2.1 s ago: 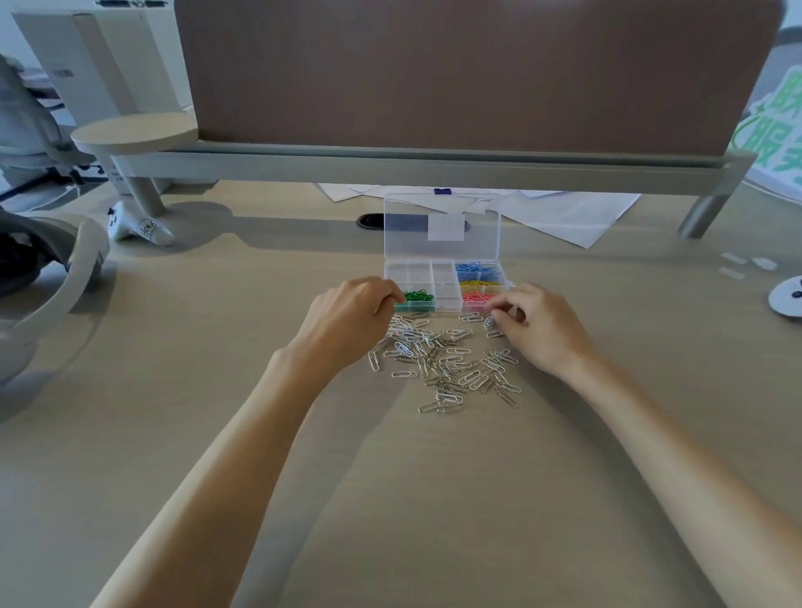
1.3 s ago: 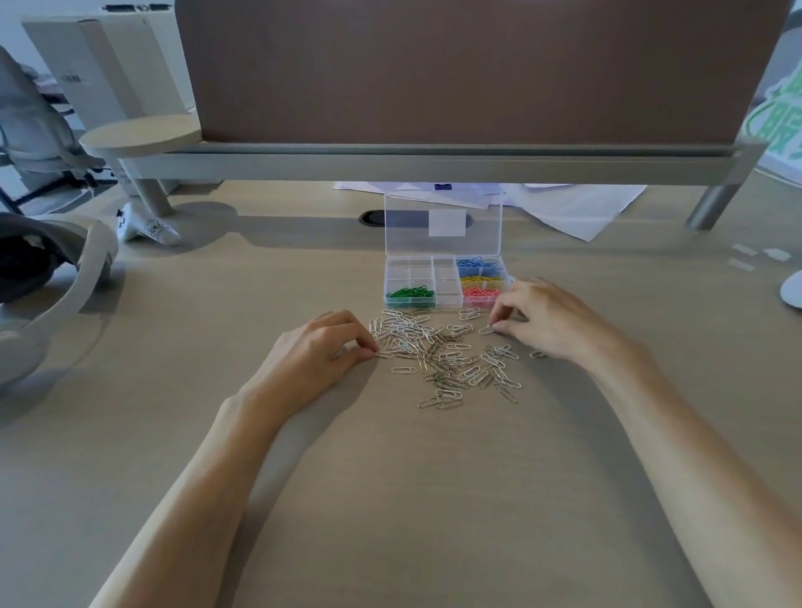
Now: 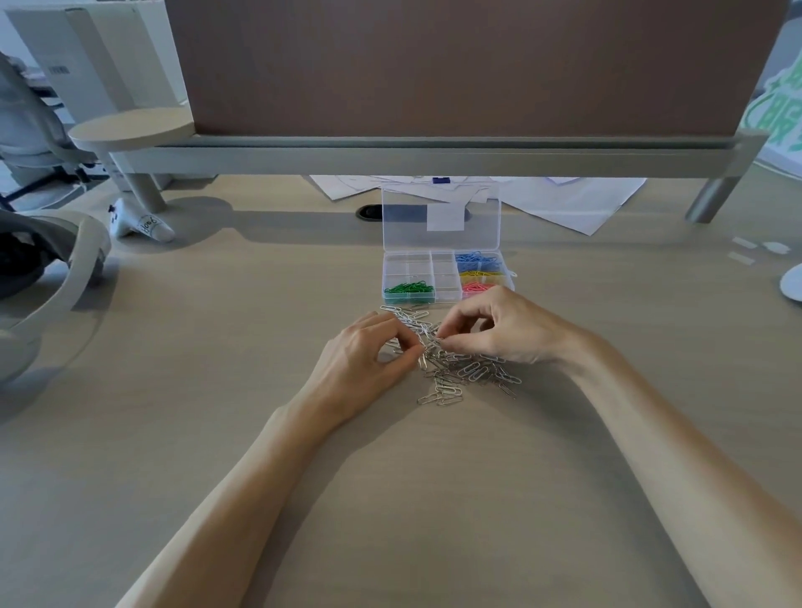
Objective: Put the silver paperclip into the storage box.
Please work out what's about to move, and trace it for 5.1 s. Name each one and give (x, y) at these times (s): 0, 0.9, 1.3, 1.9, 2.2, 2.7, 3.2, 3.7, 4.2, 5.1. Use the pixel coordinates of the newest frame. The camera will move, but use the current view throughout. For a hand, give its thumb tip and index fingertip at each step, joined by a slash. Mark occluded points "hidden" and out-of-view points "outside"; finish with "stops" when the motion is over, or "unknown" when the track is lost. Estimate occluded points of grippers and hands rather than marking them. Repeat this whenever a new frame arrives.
white-silver paperclips: (437, 340) (404, 256) hidden hidden hidden hidden hidden hidden hidden hidden
white-silver paperclips: hidden hidden hidden (407, 328) (408, 309) (424, 299) (431, 290) (435, 278) (417, 263) hidden
left hand: (418, 347)/(413, 350) (379, 323)/(388, 317) (383, 326)/(387, 320) (389, 336)/(390, 337) (379, 316)/(391, 311) (393, 313)/(391, 314) (409, 312)/(405, 310) (408, 294)/(399, 298) (401, 253)/(398, 267) (369, 316)/(387, 312)
right hand: (443, 345)/(439, 344) (413, 256)/(409, 256) (418, 255)/(407, 251) (408, 324)/(409, 321) (414, 308)/(414, 308) (427, 295)/(430, 297) (434, 287)/(436, 289) (439, 276)/(442, 282) (422, 257)/(425, 261) (407, 311)/(389, 309)

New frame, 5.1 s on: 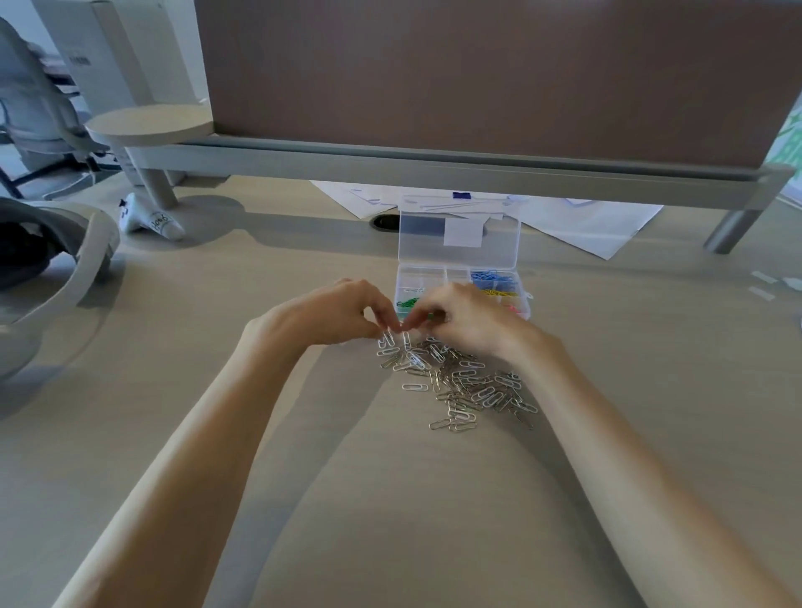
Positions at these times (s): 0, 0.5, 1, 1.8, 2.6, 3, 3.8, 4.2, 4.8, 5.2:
white-silver paperclips: (387, 338) (384, 342) (386, 336) (388, 323) (410, 287) hidden hidden hidden hidden hidden
left hand: (381, 331)/(400, 328) (385, 337)/(383, 336) (385, 328)/(387, 326) (382, 313)/(378, 313) (408, 294)/(410, 284) (388, 343)/(394, 342) (391, 323)/(399, 318) (390, 316)/(403, 312) (400, 322)/(396, 321) (393, 307)/(389, 308)
right hand: (420, 328)/(402, 325) (407, 338)/(412, 332) (416, 348)/(411, 345) (429, 302)/(437, 309) (429, 284)/(419, 279) (420, 341)/(415, 338) (433, 333)/(433, 321) (440, 328)/(437, 325) (439, 329)/(438, 328) (435, 338)/(445, 328)

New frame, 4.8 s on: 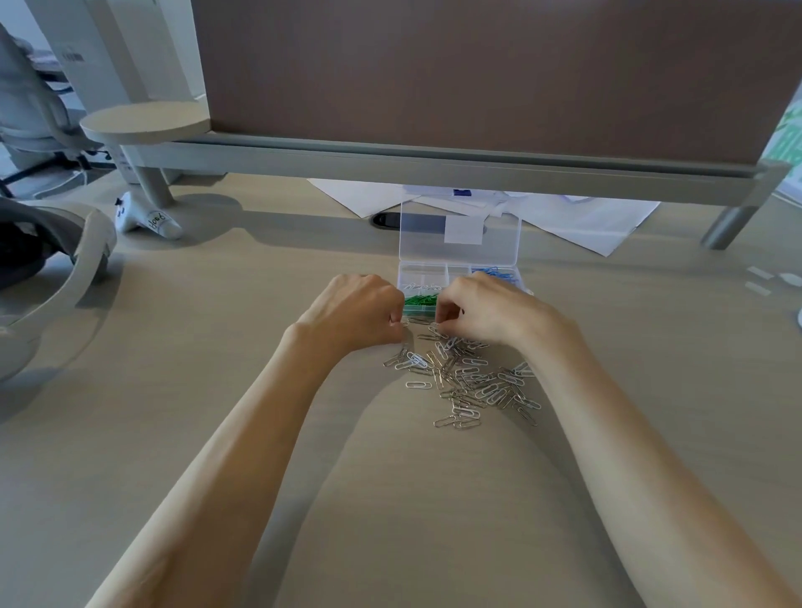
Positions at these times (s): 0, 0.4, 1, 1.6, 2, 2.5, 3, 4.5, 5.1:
white-silver paperclips: hidden hidden hidden (415, 360) (414, 362) (408, 357) (413, 305) (424, 267) hidden
left hand: (402, 320)/(399, 319) (395, 305)/(391, 307) (413, 274)/(411, 282) (402, 302)/(408, 301) (410, 371)/(422, 356) (404, 346)/(403, 345) (412, 306)/(410, 307) (417, 264)/(422, 265) (408, 292)/(408, 297)
right hand: (442, 326)/(440, 326) (438, 335)/(448, 326) (433, 342)/(451, 324) (444, 344)/(444, 331) (452, 313)/(453, 309) (425, 282)/(426, 278) (439, 286)/(432, 285) (426, 355)/(415, 347) (429, 332)/(437, 338)

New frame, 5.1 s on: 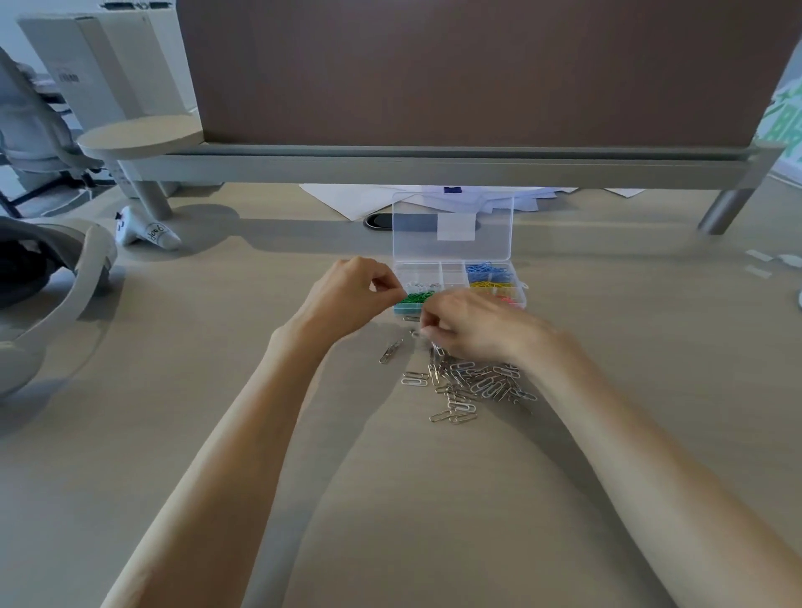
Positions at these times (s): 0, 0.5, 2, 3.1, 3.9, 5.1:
white-silver paperclips: (416, 333) (448, 334) (451, 325) (470, 302) (471, 301) (424, 267)
silver paperclips: (415, 379) (418, 377) (411, 317) (447, 335) (458, 336) (426, 296)
left hand: (401, 290)/(401, 295) (416, 382)/(419, 372) (403, 316)/(413, 313) (446, 328)/(447, 328) (460, 334)/(458, 330) (421, 294)/(414, 305)
right hand: (423, 329)/(431, 334) (449, 332)/(444, 332) (459, 322)/(449, 317) (478, 298)/(468, 295) (481, 294)/(470, 292) (426, 274)/(420, 265)

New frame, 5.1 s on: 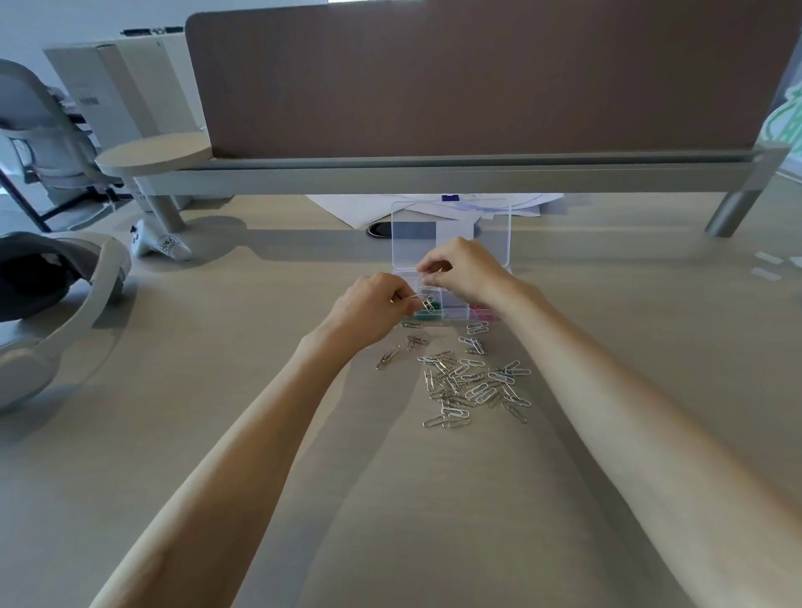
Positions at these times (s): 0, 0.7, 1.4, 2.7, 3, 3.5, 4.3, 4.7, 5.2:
silver paperclips: (424, 302) (413, 286) hidden hidden hidden hidden hidden hidden hidden
white-silver paperclips: hidden hidden (476, 329) (490, 328) (486, 326) (495, 324) (496, 343) (497, 346) (426, 283)
left hand: (418, 301)/(411, 311) (407, 278)/(401, 282) (404, 275)/(408, 267) (459, 329)/(457, 331) (449, 333)/(451, 336) (457, 309)/(457, 312) (471, 321)/(467, 320) (470, 328)/(463, 325) (407, 280)/(407, 284)
right hand: (424, 281)/(419, 272) (445, 294)/(446, 286) (442, 257)/(437, 255) (496, 326)/(494, 327) (492, 325)/(481, 319) (510, 322)/(495, 323) (501, 349)/(495, 337) (503, 349)/(503, 343) (433, 277)/(431, 276)

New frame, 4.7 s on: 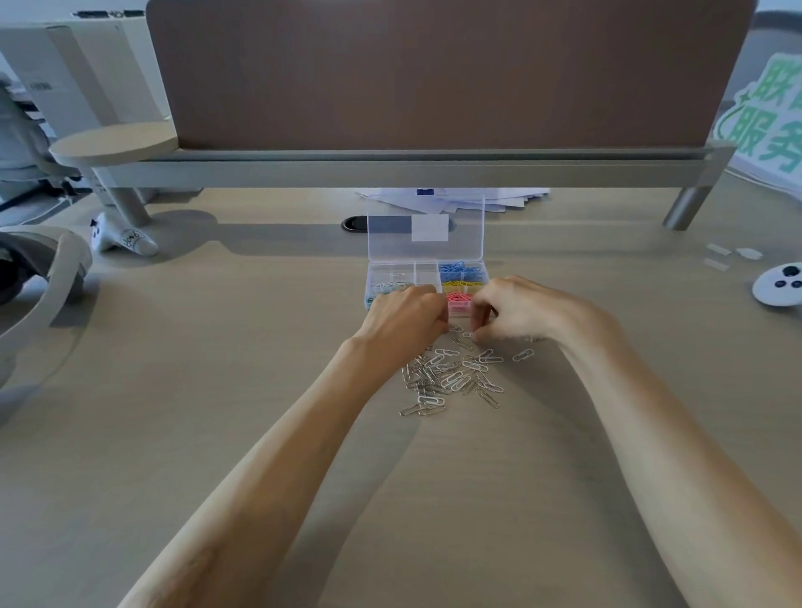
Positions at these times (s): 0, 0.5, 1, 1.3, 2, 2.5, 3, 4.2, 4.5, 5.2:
white-silver paperclips: (471, 336) (402, 276) hidden hidden hidden hidden hidden hidden hidden hidden
left hand: (445, 319)/(439, 316) (383, 272)/(383, 277) (377, 270)/(380, 274) (389, 311)/(393, 311) (405, 349)/(406, 344) (395, 346)/(394, 345) (407, 371)/(417, 367) (430, 392)/(431, 396) (416, 374)/(418, 376) (415, 374)/(411, 381)
right hand: (477, 338)/(477, 333) (409, 270)/(407, 268) (417, 271)/(410, 269) (443, 320)/(437, 316) (449, 354)/(447, 349) (440, 350)/(430, 340) (437, 369)/(443, 365) (464, 391)/(468, 390) (469, 391)/(470, 392) (473, 370)/(473, 369)

